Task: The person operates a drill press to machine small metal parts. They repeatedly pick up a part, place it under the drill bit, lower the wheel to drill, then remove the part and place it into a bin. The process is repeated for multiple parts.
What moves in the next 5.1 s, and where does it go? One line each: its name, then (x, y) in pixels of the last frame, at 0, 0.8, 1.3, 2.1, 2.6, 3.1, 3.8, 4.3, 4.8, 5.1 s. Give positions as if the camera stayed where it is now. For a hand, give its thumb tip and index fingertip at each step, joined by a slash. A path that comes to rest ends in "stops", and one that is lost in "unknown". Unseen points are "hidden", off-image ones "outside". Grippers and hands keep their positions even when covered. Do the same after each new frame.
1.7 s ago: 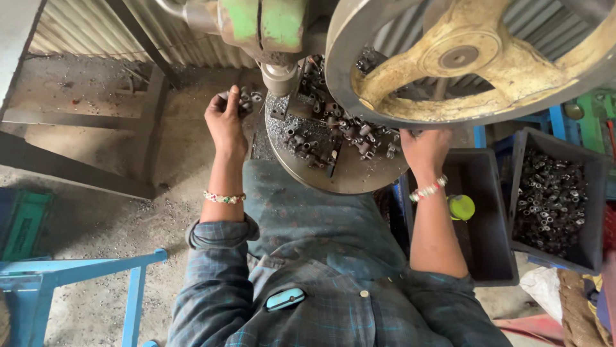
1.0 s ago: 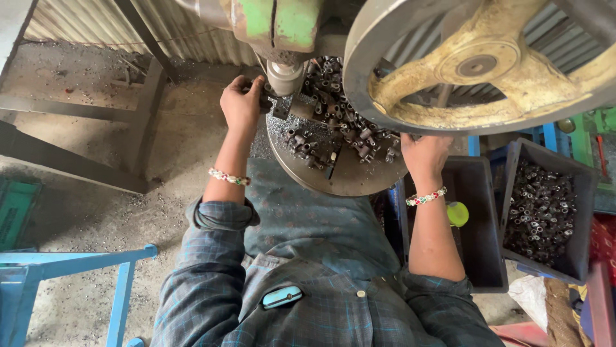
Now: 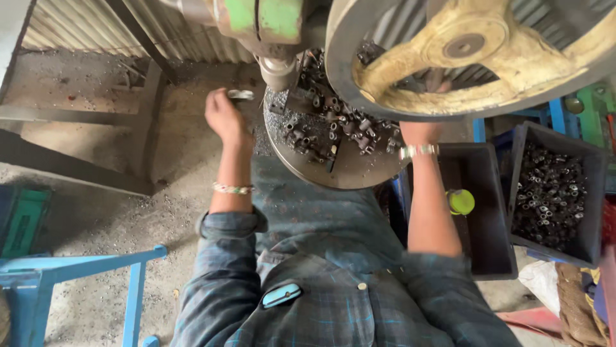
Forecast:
drill press feed lever: (434, 79) (438, 57) (440, 54) (445, 71) (443, 90) (564, 178) (444, 78) (443, 106) (491, 160) (523, 195)
small dark metal part: hidden hidden hidden (255, 102) (264, 92) (266, 93) (260, 93) (261, 95) (267, 104) (267, 103)
left hand: (220, 85)/(229, 83) (301, 139)/(292, 122) (334, 155)/(334, 143) (266, 103)/(259, 92) (260, 92)/(261, 88) (263, 86)/(263, 83) (247, 79)/(249, 92) (253, 82)/(253, 93) (265, 85)/(263, 97) (266, 82)/(266, 91)
right hand: (397, 92)/(431, 71) (399, 109)/(432, 91) (400, 109)/(430, 90) (404, 113)/(427, 103) (405, 114)/(433, 98) (393, 71)/(429, 48) (403, 119)/(421, 115) (395, 114)/(438, 89) (409, 123)/(420, 112) (408, 38)/(427, 24)

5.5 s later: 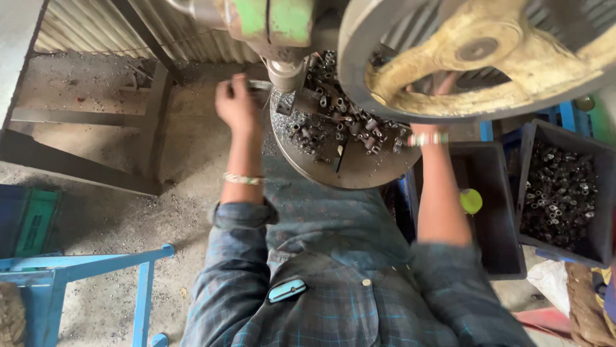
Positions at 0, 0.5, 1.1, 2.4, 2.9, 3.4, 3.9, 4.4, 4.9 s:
drill press feed lever: (438, 82) (449, 57) (447, 57) (559, 172) (446, 83) (450, 78) (454, 101) (514, 161) (450, 71)
small dark metal part: hidden hidden hidden (268, 100) (249, 88) (265, 92) (272, 98) (271, 95) (281, 146)
left hand: (234, 64)/(238, 76) (330, 169)/(328, 158) (331, 124)/(339, 108) (268, 86)/(275, 84) (239, 82)/(243, 88) (256, 80)/(258, 90) (270, 81)/(269, 89) (272, 71)/(274, 78) (289, 147)/(283, 142)
right hand: (406, 87)/(417, 71) (408, 112)/(437, 96) (408, 114)/(439, 92) (403, 67)/(436, 37) (407, 112)/(432, 83) (410, 118)/(433, 110) (407, 112)/(446, 90) (405, 49)/(428, 25) (411, 114)/(424, 112)

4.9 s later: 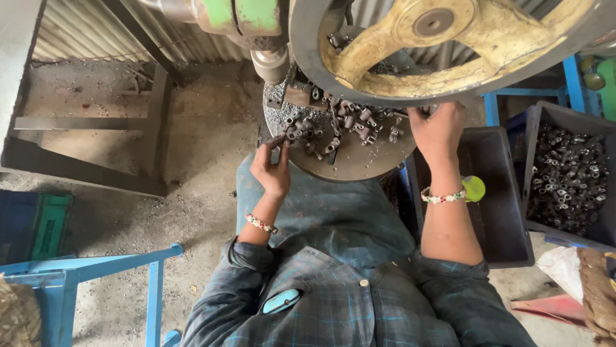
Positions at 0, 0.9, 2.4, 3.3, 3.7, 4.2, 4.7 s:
drill press feed lever: (445, 56) (441, 55) (444, 73) (503, 145) (453, 57) (449, 74) (502, 150)
small dark metal part: hidden hidden (255, 86) (259, 83) (254, 88) (264, 91) (266, 93)
left hand: (285, 142)/(279, 137) (329, 151)/(327, 139) (250, 86)/(248, 85) (262, 80)/(262, 77) (241, 78)/(244, 90) (260, 76)/(259, 87) (264, 71)/(270, 73)
right hand: (407, 102)/(420, 99) (406, 103)/(418, 95) (413, 111)/(419, 100) (406, 20)/(428, 1) (410, 117)/(438, 103) (409, 115)/(426, 104) (412, 23)/(435, 3)

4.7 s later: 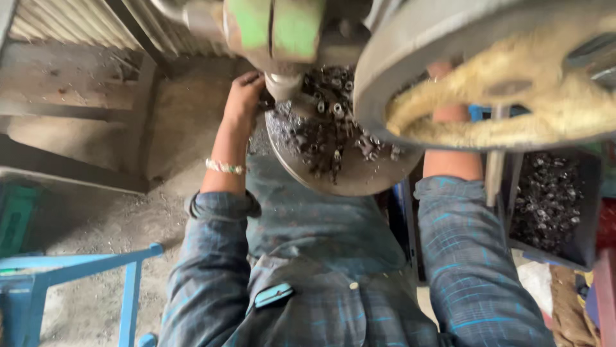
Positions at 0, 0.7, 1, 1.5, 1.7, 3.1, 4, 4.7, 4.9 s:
drill press feed lever: (495, 173) (453, 72) (448, 70) (449, 63) (448, 64) (575, 183) (465, 75) (456, 81) (458, 82)
small dark metal part: (266, 98) (274, 131) hidden hidden hidden hidden hidden hidden hidden
left hand: (265, 76)/(271, 78) (285, 126)/(280, 121) (314, 141)/(310, 130) (332, 135)/(339, 122) (333, 133)/(347, 122) (263, 88)/(260, 75) (258, 78)/(257, 73) (253, 82)/(252, 92) (256, 82)/(257, 92)
right hand: (417, 42)/(440, 25) (411, 117)/(427, 115) (409, 118)/(424, 119) (407, 117)/(428, 118) (407, 116)/(428, 118) (402, 86)/(424, 68) (413, 129)/(443, 118) (410, 124)/(431, 117) (410, 125)/(429, 123)

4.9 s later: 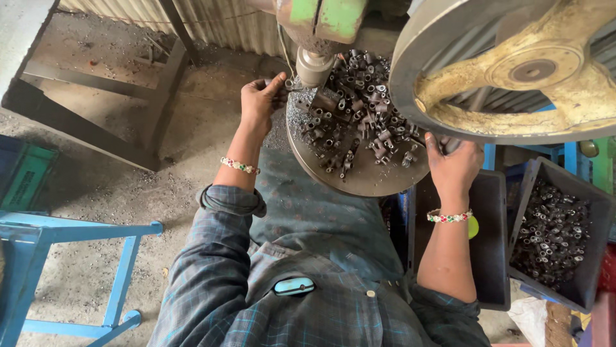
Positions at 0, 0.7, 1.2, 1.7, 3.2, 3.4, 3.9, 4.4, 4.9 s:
drill press feed lever: (478, 100) (475, 110) (476, 106) (464, 121) (468, 83) (465, 86) (470, 84) (475, 95) (473, 99)
small dark metal part: hidden hidden hidden hidden hidden hidden (301, 128) (272, 83) (287, 88)
left hand: (283, 75)/(282, 85) (287, 72)/(282, 83) (289, 67)/(282, 77) (295, 74)/(295, 82) (324, 139)/(323, 128) (361, 159)/(373, 147) (312, 134)/(299, 117) (275, 94)/(271, 81) (285, 93)/(288, 80)
right hand: (426, 136)/(445, 137) (429, 140)/(445, 131) (429, 137)/(445, 132) (422, 118)/(445, 101) (423, 126)/(441, 120) (423, 124)/(441, 120) (423, 123)/(440, 123) (430, 127)/(447, 121) (430, 132)/(445, 122)

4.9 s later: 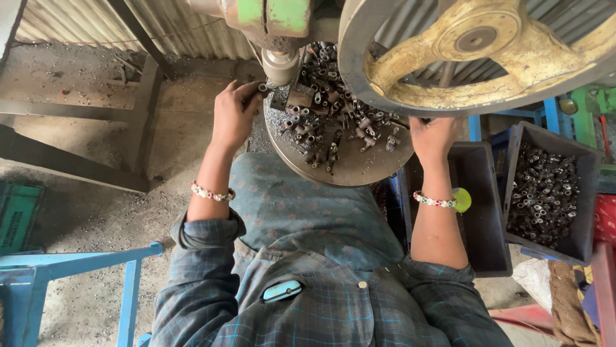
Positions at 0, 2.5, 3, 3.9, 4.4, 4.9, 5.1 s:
drill press feed lever: (447, 74) hidden hidden (435, 60) (438, 64) (439, 84) (438, 89)
small dark metal part: (262, 90) hidden (272, 148) hidden hidden hidden hidden
small dark metal part: hidden hidden hidden hidden (272, 136) (253, 88) (256, 83)
left hand: (260, 96)/(261, 81) (253, 84)/(247, 92) (278, 149)/(275, 143) (357, 155)/(357, 144) (287, 128)/(283, 123) (244, 81)/(243, 80) (248, 76)/(246, 77)
right hand: (410, 113)/(423, 101) (385, 77)/(416, 54) (393, 96)/(410, 92) (397, 94)/(414, 93) (403, 100)/(414, 86) (401, 98)/(435, 76) (402, 102)/(442, 71)

